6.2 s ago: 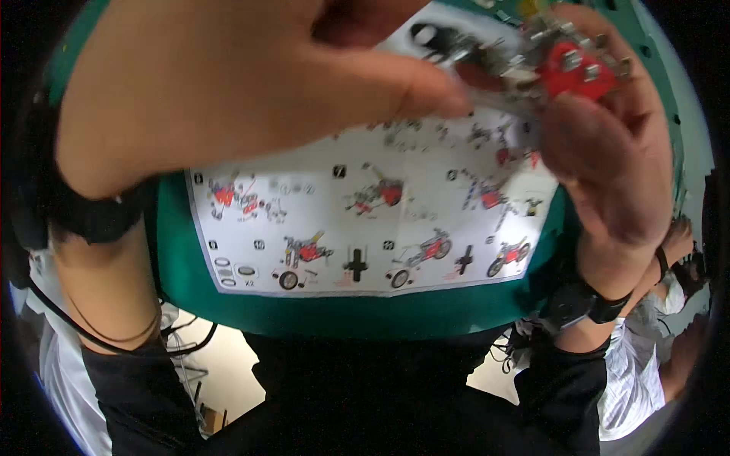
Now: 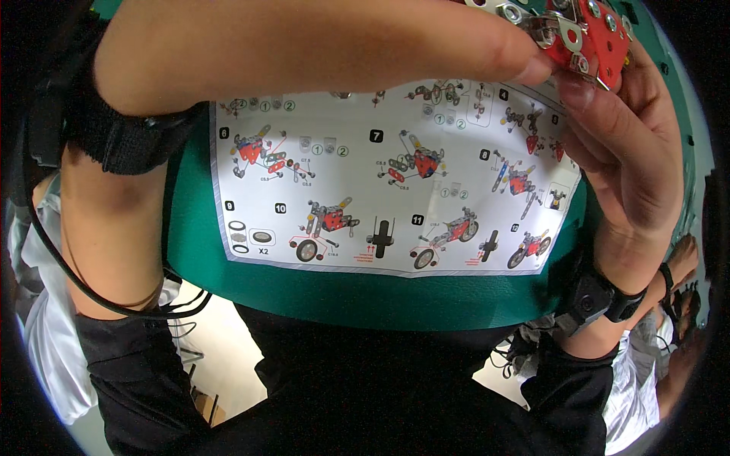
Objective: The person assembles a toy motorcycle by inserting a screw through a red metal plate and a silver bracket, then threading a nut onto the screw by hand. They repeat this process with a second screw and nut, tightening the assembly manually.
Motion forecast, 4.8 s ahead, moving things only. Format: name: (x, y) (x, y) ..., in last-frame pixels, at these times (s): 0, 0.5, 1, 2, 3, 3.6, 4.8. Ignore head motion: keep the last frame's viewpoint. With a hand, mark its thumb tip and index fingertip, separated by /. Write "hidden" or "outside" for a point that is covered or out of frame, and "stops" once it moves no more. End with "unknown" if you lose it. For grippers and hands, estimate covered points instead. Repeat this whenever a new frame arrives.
toy motorcycle assembly with red triangular plates: (578, 34) (583, 34) (574, 43) (582, 39) (579, 42) (571, 43) (558, 56)
right hand: (574, 85)/(558, 26) (589, 88)/(572, 25) (581, 106)/(552, 13) (568, 72)/(543, 13) (586, 81)/(535, 33) (590, 78)/(552, 11) (581, 98)/(541, 37)

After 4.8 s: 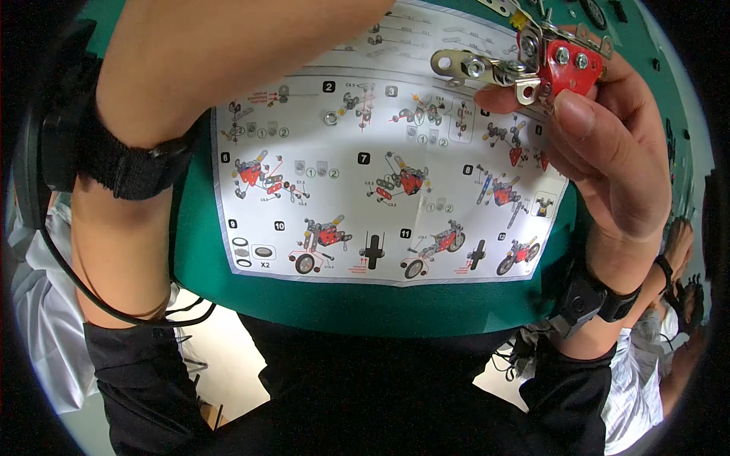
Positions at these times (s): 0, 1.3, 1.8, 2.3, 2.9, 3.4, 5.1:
toy motorcycle assembly with red triangular plates: (550, 64) (567, 53) (567, 55) (570, 55) (561, 57) (565, 63) (570, 54)
right hand: (571, 103)/(534, 46) (585, 94)/(547, 46) (587, 98)/(548, 48) (590, 95)/(559, 47) (583, 96)/(553, 48) (589, 113)/(547, 56) (557, 77)/(514, 30)

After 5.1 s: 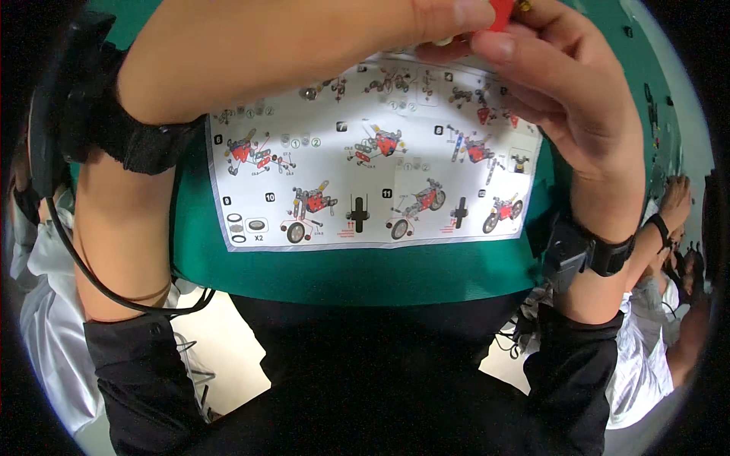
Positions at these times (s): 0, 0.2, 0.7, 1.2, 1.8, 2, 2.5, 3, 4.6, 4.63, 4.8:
toy motorcycle assembly with red triangular plates: (497, 14) outside outside outside outside outside hidden outside outside outside outside
short red perforated strip: hidden hidden hidden hidden hidden hidden outside hidden (502, 35) (498, 37) (478, 34)
right hand: (482, 34)/(448, 5) (466, 29)/(439, 14) unknown

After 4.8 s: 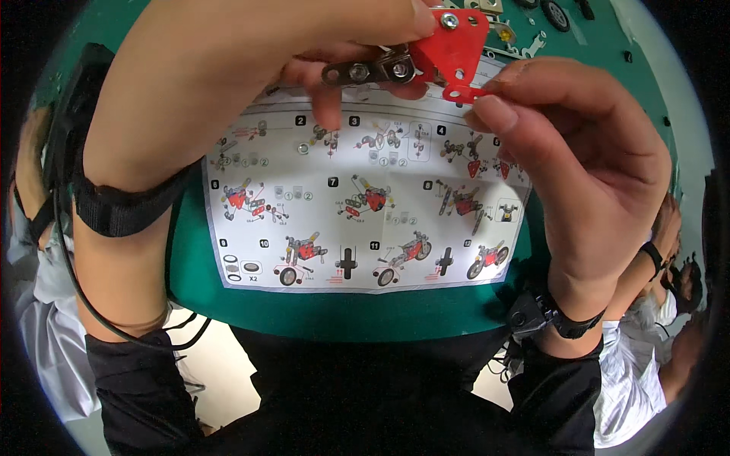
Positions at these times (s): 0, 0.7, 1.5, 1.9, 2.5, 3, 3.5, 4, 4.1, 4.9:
toy motorcycle assembly with red triangular plates: (443, 48) (472, 63) (486, 57) (488, 57) (490, 57) (491, 55) (491, 56) (496, 54) (497, 59) (475, 63)
short red perforated strip: (465, 95) (478, 89) (476, 89) (475, 92) (478, 95) (477, 93) (474, 93) (478, 93) (479, 96) (476, 107)
left hand: (456, 10)/(430, 18) (472, 31)/(454, 17) (473, 71)/(462, 42) (463, 76)/(455, 45) (440, 79)/(440, 42) (428, 64)/(429, 25) (336, 52)/(355, 11) (318, 38)/(337, 1) (319, 39)/(337, 2) (492, 92)/(478, 32)
right hand: (514, 119)/(515, 87) (511, 102)/(520, 82) (502, 109)/(519, 87) (510, 112)/(518, 90) (529, 111)/(523, 82) (523, 111)/(522, 80) (522, 114)/(512, 87) (526, 118)/(514, 87) (528, 122)/(513, 90) (515, 127)/(517, 99)

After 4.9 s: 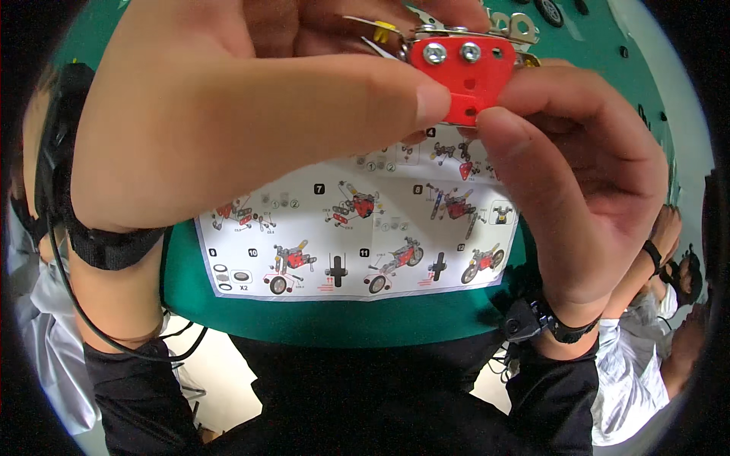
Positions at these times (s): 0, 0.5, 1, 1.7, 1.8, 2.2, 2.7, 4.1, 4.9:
toy motorcycle assembly with red triangular plates: (459, 64) (453, 59) (461, 46) (475, 57) (469, 59) (494, 82) (485, 83) (482, 82) outside
short red perforated strip: (459, 109) (453, 105) (467, 94) (473, 81) (464, 86) (497, 110) (491, 116) (491, 141) outside
left hand: (472, 94)/(461, 32) (466, 112)/(475, 27) (462, 97)/(463, 7) (500, 72)/(462, 12) (461, 77)/(426, 23) (426, 97)/(413, 12) (399, 103)/(393, 10) (402, 96)/outside outside
right hand: (503, 128)/(504, 99) (511, 134)/(497, 96) (508, 133)/(510, 81) (479, 143)/(496, 79) (493, 147)/(521, 83) (504, 152)/(525, 95) (510, 158)/(529, 108) (468, 157)/(485, 94) (550, 105)/(537, 83)

